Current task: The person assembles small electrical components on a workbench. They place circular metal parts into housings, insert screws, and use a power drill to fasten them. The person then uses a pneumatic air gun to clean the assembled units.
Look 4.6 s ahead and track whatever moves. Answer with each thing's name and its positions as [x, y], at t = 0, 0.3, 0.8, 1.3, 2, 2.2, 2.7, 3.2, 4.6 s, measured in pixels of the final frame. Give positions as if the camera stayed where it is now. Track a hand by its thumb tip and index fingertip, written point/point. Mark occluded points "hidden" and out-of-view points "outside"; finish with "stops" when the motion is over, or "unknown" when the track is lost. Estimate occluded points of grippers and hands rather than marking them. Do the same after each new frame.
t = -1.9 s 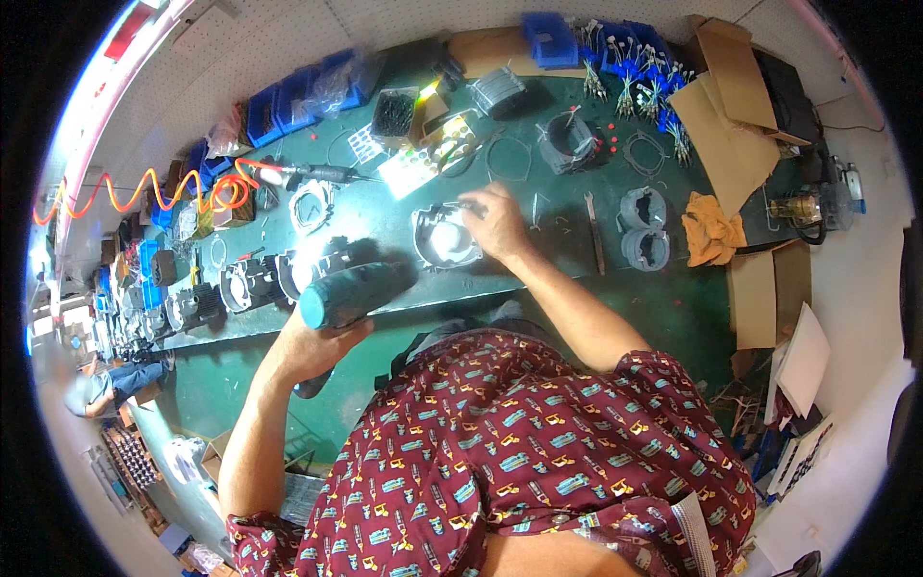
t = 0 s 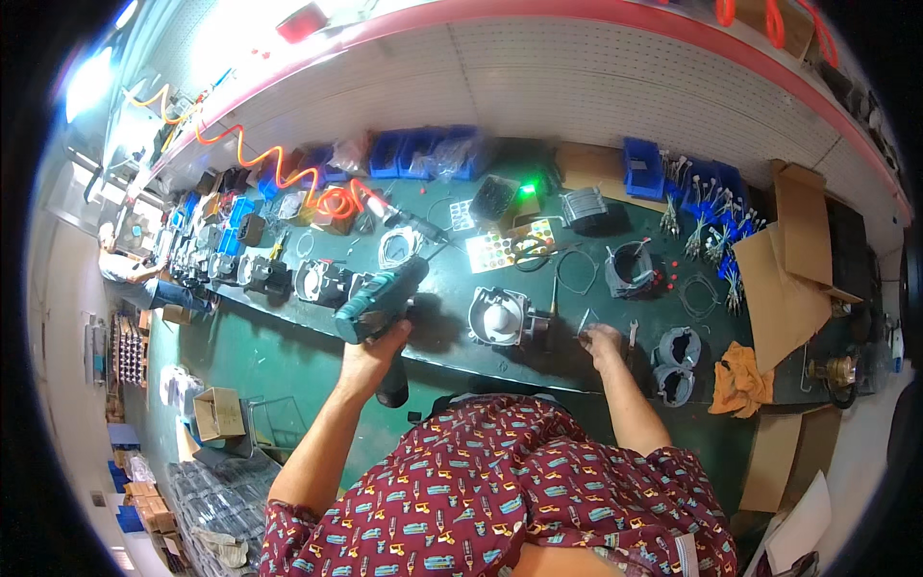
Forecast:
teal cordless drill: [381, 300] [399, 320] [407, 209] [450, 192] [459, 197] stops
black pneumatic screwdriver with orange coiled hose: [414, 224] [414, 224] [414, 224] [414, 224] [390, 191] [402, 189] [396, 131] [474, 174] [534, 210]
left hand: [406, 331]/[400, 314] [420, 345]/[411, 311] [432, 231]/[422, 231] [472, 215]/[453, 214] [439, 232]/[419, 245] [430, 221]/[419, 236] [377, 167]/[382, 168] [441, 237]/[436, 230] [500, 270]/[500, 255]
right hand: [587, 329]/[588, 325] [592, 320]/[591, 319] [586, 329]/[585, 328] [604, 386]/[604, 385] [588, 370]/[591, 365] [593, 355]/[594, 350] [585, 303]/[599, 297] [522, 322]/[533, 301] [515, 323]/[528, 298]

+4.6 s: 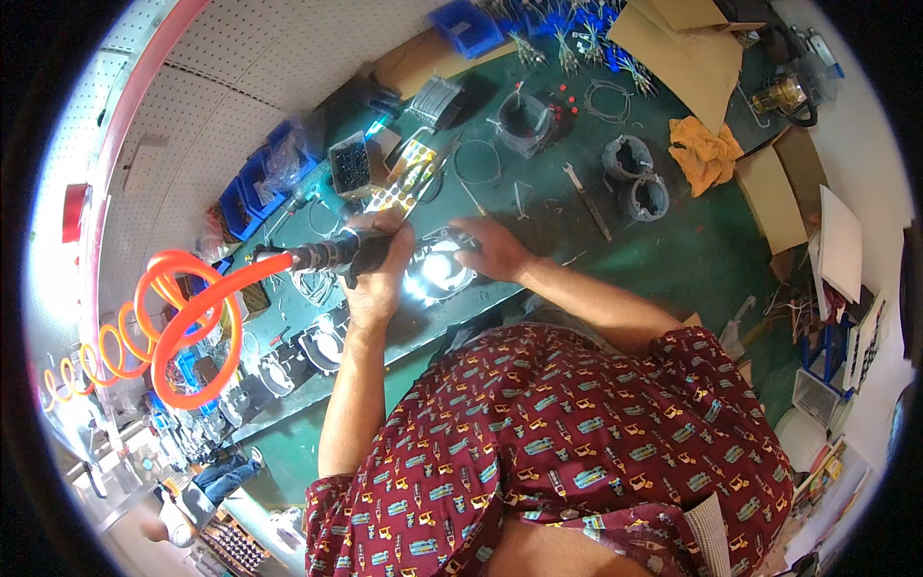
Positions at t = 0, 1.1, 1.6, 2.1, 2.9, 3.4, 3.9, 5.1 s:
black pneumatic screwdriver with orange coiled hose: [358, 251] [354, 368] [386, 372] [388, 352] [316, 377] [322, 357] [348, 330] [369, 382]
left hand: [406, 237]/[395, 224] [381, 312]/[366, 307] [420, 316]/[406, 303] [426, 306]/[406, 304] [346, 311]/[335, 307] [365, 288]/[355, 276] [392, 273]/[375, 272] [413, 287]/[397, 283]

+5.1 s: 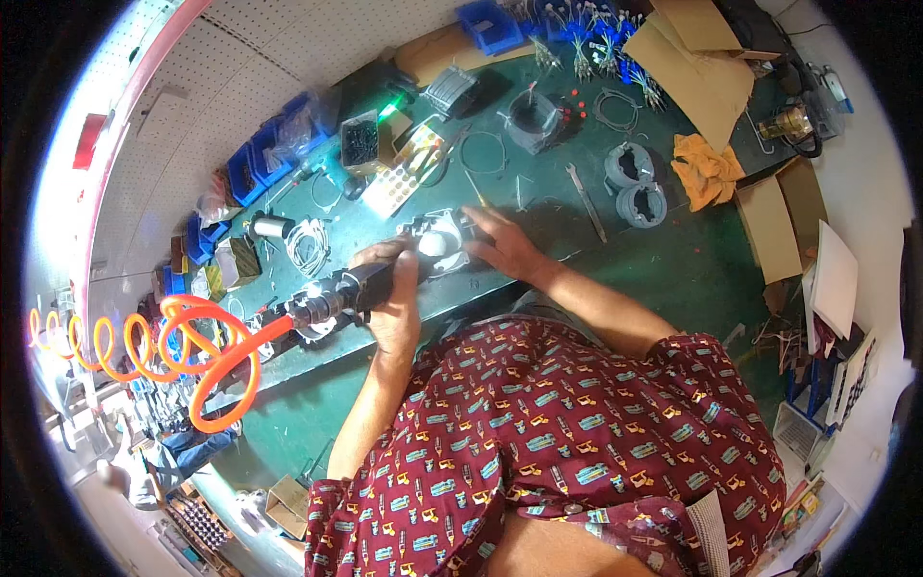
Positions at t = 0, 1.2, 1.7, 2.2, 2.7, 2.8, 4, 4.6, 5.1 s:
black pneumatic screwdriver with orange coiled hose: [361, 288] [419, 251] [398, 255] [388, 224] [318, 261] [327, 259] [347, 220] [319, 329] [334, 339]
left hand: [410, 256]/[394, 250] [457, 245]/[448, 225] [442, 244]/[431, 234] [441, 214]/[429, 197] [352, 226]/[338, 222] [360, 223]/[347, 221] [392, 222]/[386, 208] [356, 291]/[340, 286] [370, 302]/[359, 297]
right hand: [467, 248]/[468, 208] [466, 251]/[466, 209] [453, 251]/[453, 210] [513, 203]/[513, 168] [466, 238]/[469, 197] [459, 236]/[462, 195] [444, 256]/[444, 214] stops

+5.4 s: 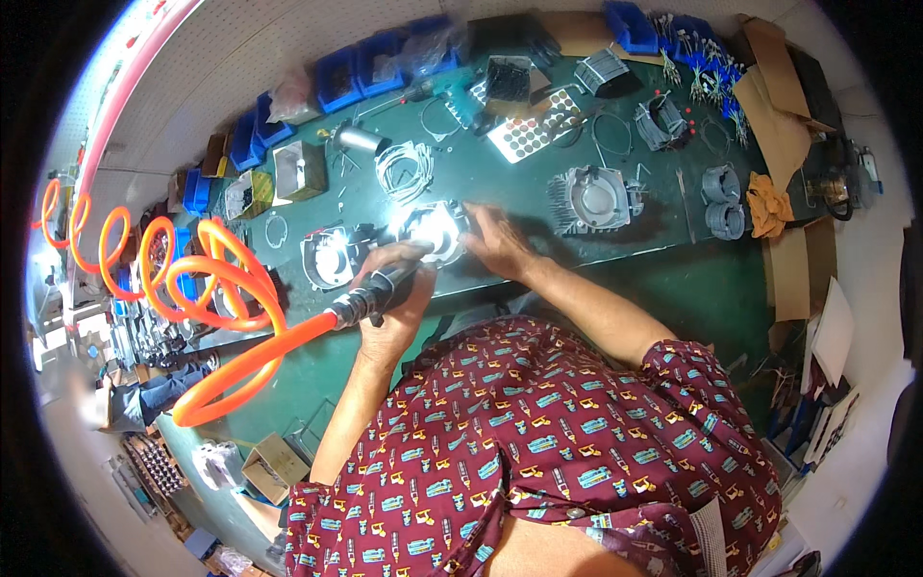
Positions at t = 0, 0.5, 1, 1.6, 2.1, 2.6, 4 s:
black pneumatic screwdriver with orange coiled hose: [384, 287] [367, 295] [333, 299] [325, 294] [325, 290] [343, 253] [386, 219]
left hand: [427, 270]/[415, 256] [418, 269]/[405, 265] [384, 261]/[368, 251] [364, 258]/[349, 250] [365, 256]/[352, 247] [385, 233]/[371, 230] [428, 217]/[417, 205]
right hand: [465, 238]/[471, 204] [462, 240]/[467, 206] [467, 234]/[471, 200] [470, 235]/[474, 201] [470, 236]/[475, 202] [470, 240]/[475, 204] [490, 217]/[490, 198]

